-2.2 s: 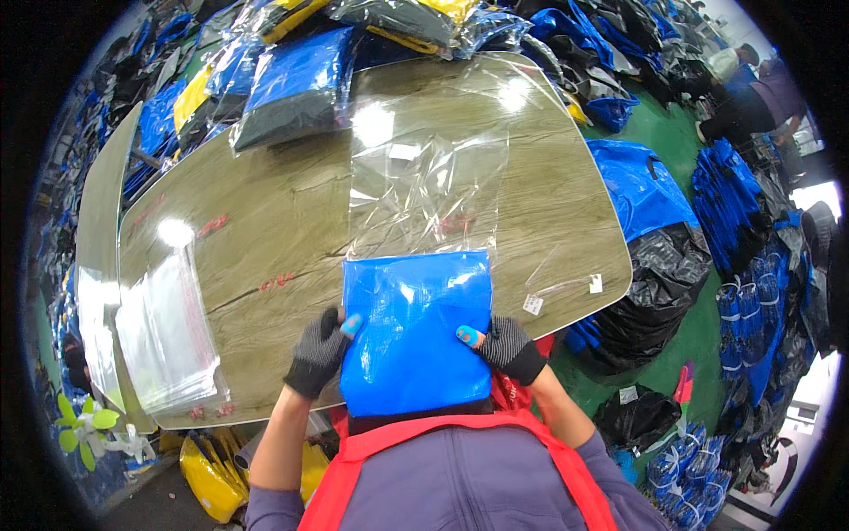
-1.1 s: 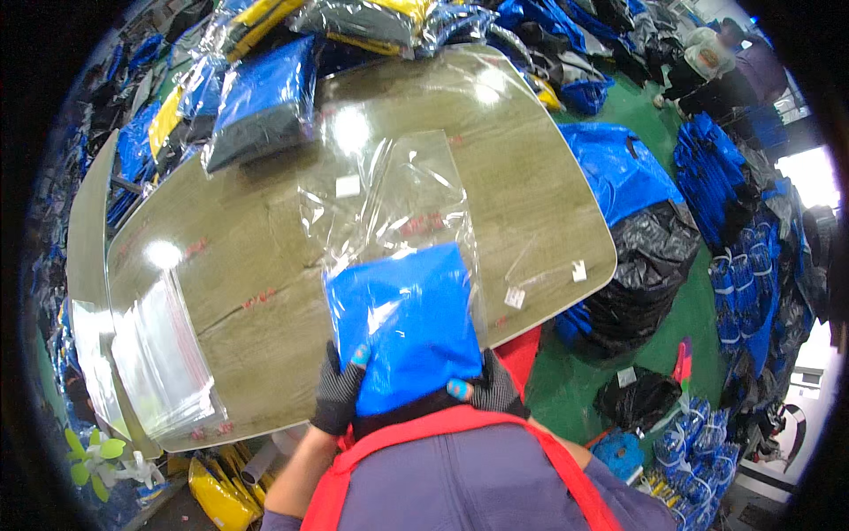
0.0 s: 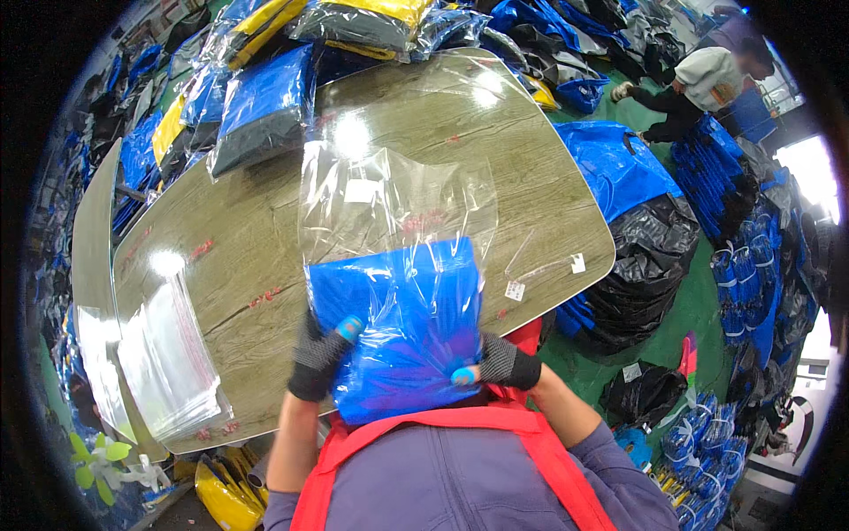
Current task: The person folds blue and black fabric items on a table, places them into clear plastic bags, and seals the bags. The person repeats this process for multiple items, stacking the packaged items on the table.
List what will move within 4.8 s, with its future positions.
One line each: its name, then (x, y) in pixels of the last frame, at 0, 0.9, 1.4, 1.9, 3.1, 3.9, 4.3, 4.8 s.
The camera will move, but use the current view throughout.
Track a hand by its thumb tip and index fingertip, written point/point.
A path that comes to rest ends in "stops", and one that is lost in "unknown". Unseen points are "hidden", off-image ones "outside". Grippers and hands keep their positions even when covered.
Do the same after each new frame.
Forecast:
folded blue and black fabric item: (401, 332) (396, 332) (413, 329) (393, 332) (415, 337) (424, 323) (411, 308) (403, 308)
clear plastic bag: (398, 272) (393, 286) (407, 307) (392, 323) (424, 363) (426, 340) (411, 324) (403, 308)
left hand: (358, 335)/(349, 304) (346, 322)/(346, 295) (361, 335)/(358, 306) (353, 343)/(348, 317) (377, 303)/(380, 276) (380, 298)/(368, 270) (336, 270)/(333, 255) (302, 223)/(302, 226)
right hand: (454, 350)/(442, 304) (447, 333)/(440, 291) (454, 308)/(444, 279) (439, 332)/(428, 300) (398, 328)/(406, 248) (429, 289)/(398, 222) (481, 259)/(466, 250) (461, 196)/(448, 201)

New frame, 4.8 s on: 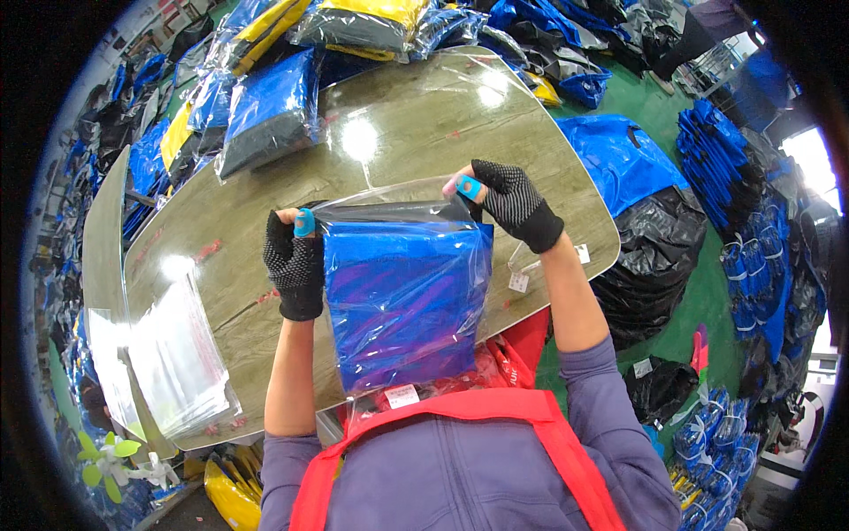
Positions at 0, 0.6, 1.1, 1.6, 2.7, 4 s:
folded blue and black fabric item: (405, 299) (447, 294) (464, 298) (438, 264) (409, 274) (411, 290)
clear plastic bag: (405, 299) (452, 296) (465, 306) (442, 277) (400, 240) (404, 271)
left hand: (305, 217)/(306, 222) (410, 231)/(416, 187) (431, 267)/(410, 259) (326, 216)/(315, 207) (289, 156)/(307, 165) (282, 199)/(315, 192)
right hand: (459, 187)/(447, 193) (450, 202)/(440, 176) (474, 184)/(414, 192) (489, 192)/(473, 162) (433, 117)/(441, 109) (452, 131)/(436, 142)

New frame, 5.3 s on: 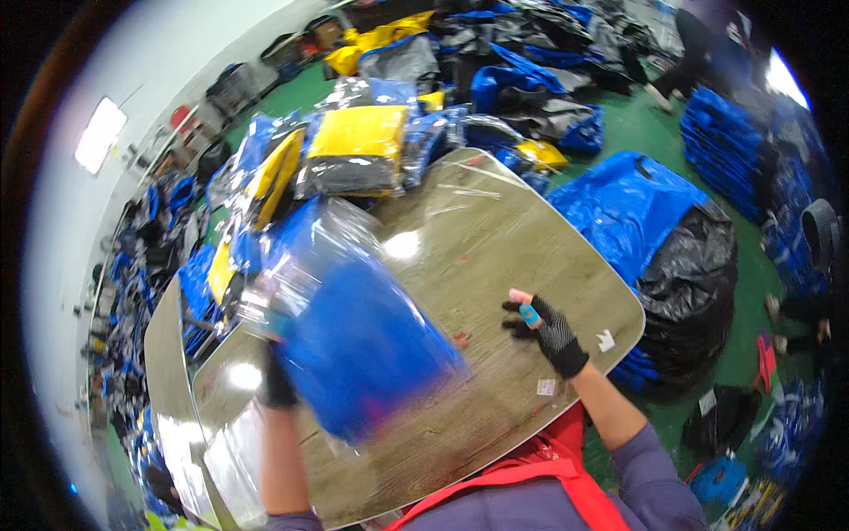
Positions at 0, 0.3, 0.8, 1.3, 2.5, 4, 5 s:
folded blue and black fabric item: (361, 332) (238, 127) hidden hidden hidden hidden hidden
clear plastic bag: (352, 316) (242, 127) hidden hidden hidden hidden hidden
blue and black fabric bag with handles: (657, 242) (657, 242) (643, 254) (642, 248) (433, 334) (390, 347) (373, 345)
left hand: (292, 336)/(289, 319) (279, 273)/(261, 260) (510, 347)/(495, 312) (520, 342)/(509, 308) (352, 491)/(328, 467) (313, 355)/(293, 330) (425, 312)/(446, 303)
right hand: (526, 311)/(514, 297) (637, 263)/(634, 254) (593, 290)/(594, 282) (594, 298)/(594, 291) (596, 225)/(617, 232) (540, 282)/(560, 296) (480, 328)/(480, 312)

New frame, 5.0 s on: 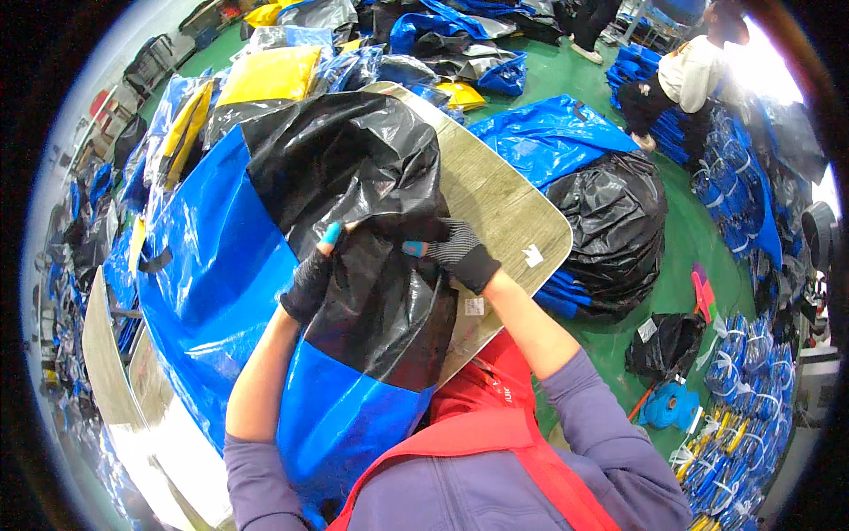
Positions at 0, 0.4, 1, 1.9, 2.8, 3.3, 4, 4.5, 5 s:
blue and black fabric bag with handles: (292, 279) (337, 299) (333, 310) (355, 296) (331, 324) (296, 309) (318, 294) (336, 259) (311, 251)
left hand: (343, 233)/(365, 225) (373, 288)/(371, 248) (339, 349)/(332, 330) (472, 326)/(470, 264) (278, 504)/(278, 492) (252, 518)/(240, 513) (475, 389)/(488, 366) (166, 248)/(161, 244) (237, 268)/(206, 242)
right hand: (404, 242)/(402, 230) (543, 299)/(563, 278) (471, 144)/(467, 135) (502, 268)/(504, 279) (421, 230)/(417, 172) (420, 219)/(412, 170) (372, 185)/(365, 150) (377, 187)/(366, 155) (363, 223)/(354, 196)

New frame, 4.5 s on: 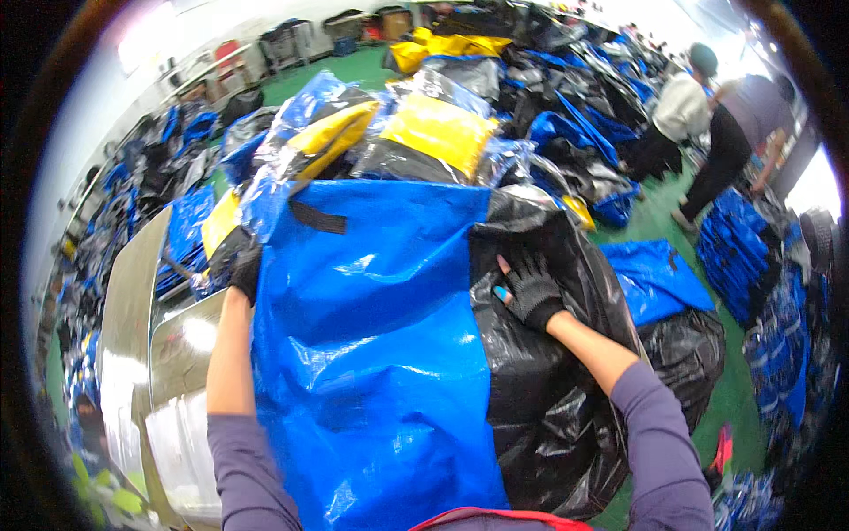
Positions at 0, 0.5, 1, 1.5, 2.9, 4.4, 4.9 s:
blue and black fabric bag with handles: (438, 345) (431, 336) (447, 341) (439, 397) (487, 408) (454, 403) (463, 407)
left hand: (256, 243)/(252, 234) (340, 314)/(318, 271) (510, 370)/(517, 324) (219, 315)/(204, 296) (554, 412)/(579, 379) (332, 416)/(323, 383) (496, 415)/(511, 367)
right hand: (502, 293)/(502, 257) (492, 331)/(488, 298) (518, 189)/(530, 166) (527, 356)/(494, 345) (616, 439)/(615, 428) (563, 390)/(569, 337) (576, 383)/(585, 331)

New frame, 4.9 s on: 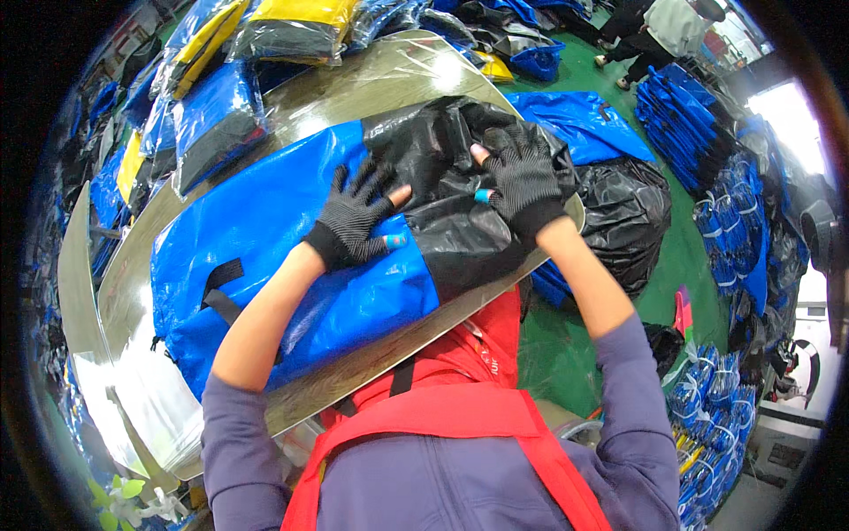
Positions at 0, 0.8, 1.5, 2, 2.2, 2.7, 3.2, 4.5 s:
blue and black fabric bag with handles: (358, 246) (367, 250) (360, 252) (387, 245) (386, 244) (318, 276) (309, 292) (349, 243)
left hand: (395, 248)/(401, 193) (311, 332)/(324, 293) (187, 305)/(161, 277) (423, 263)/(412, 205) (469, 239)/(445, 180) (439, 230)/(455, 213) (357, 276)/(342, 232) (345, 287)/(332, 224)
right hand: (484, 207)/(481, 147) (424, 168)/(436, 162) (433, 171)/(454, 168) (500, 157)/(502, 131) (514, 162)/(536, 127) (393, 246)/(402, 171) (371, 240)/(370, 184) (339, 325)/(322, 299)

